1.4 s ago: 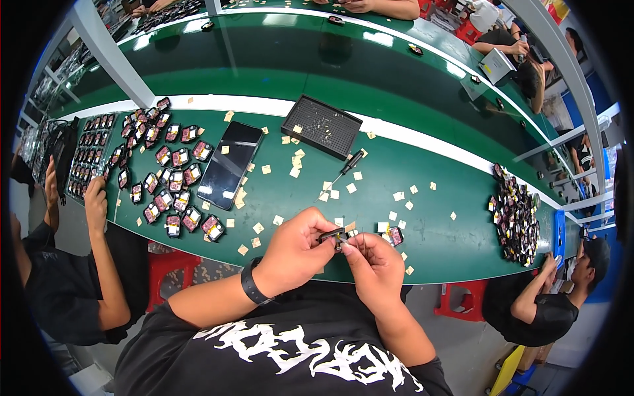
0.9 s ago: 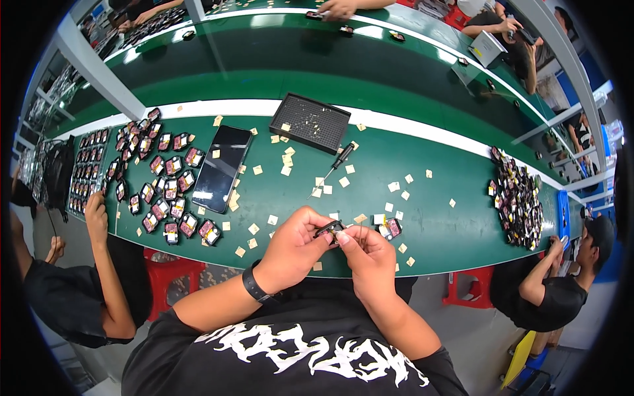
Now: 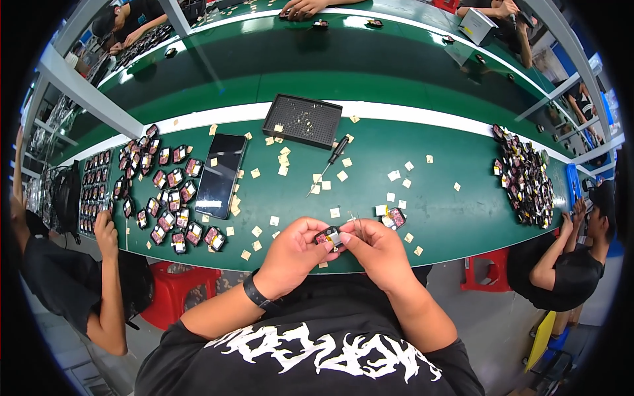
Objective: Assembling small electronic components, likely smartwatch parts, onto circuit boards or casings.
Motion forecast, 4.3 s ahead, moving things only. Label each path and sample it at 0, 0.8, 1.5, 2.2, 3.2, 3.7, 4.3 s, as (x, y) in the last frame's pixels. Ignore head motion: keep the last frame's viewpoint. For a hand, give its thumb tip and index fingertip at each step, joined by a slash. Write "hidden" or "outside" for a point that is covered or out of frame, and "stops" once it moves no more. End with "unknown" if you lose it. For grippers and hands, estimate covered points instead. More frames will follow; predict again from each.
small black smartwatch module: (329, 238) (324, 247) (297, 240) hidden hidden hidden hidden
small black smartwatch module: (393, 218) (393, 218) (397, 224) (399, 227) (339, 231) (316, 219) (325, 229)
thin metal tweezers: (350, 223) (350, 234) (417, 232) hidden hidden (363, 239) (343, 230)
left hand: (329, 244)/(330, 229) (320, 257)/(332, 233) (288, 244)/(298, 225) (173, 174)/(162, 162) (340, 237)/(346, 229) (314, 222)/(322, 207) (325, 238)/(327, 219)
right hand: (343, 236)/(340, 233) (337, 244)/(342, 246) (396, 236)/(404, 218) (398, 236)/(409, 215) (373, 243)/(373, 239) (370, 244)/(361, 238) (336, 242)/(341, 244)

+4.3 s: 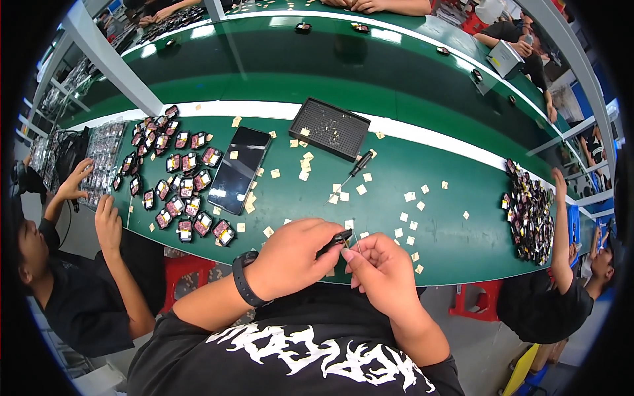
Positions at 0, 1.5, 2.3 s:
small black smartwatch module: (339, 240) (343, 255) (271, 243)
thin metal tweezers: (356, 243) (364, 267) hidden
left hand: (338, 249)/(343, 231) (337, 267)/(344, 254) (276, 254)/(282, 235)
right hand: (348, 253)/(351, 256) (348, 264)/(350, 260) (438, 234)/(440, 235)

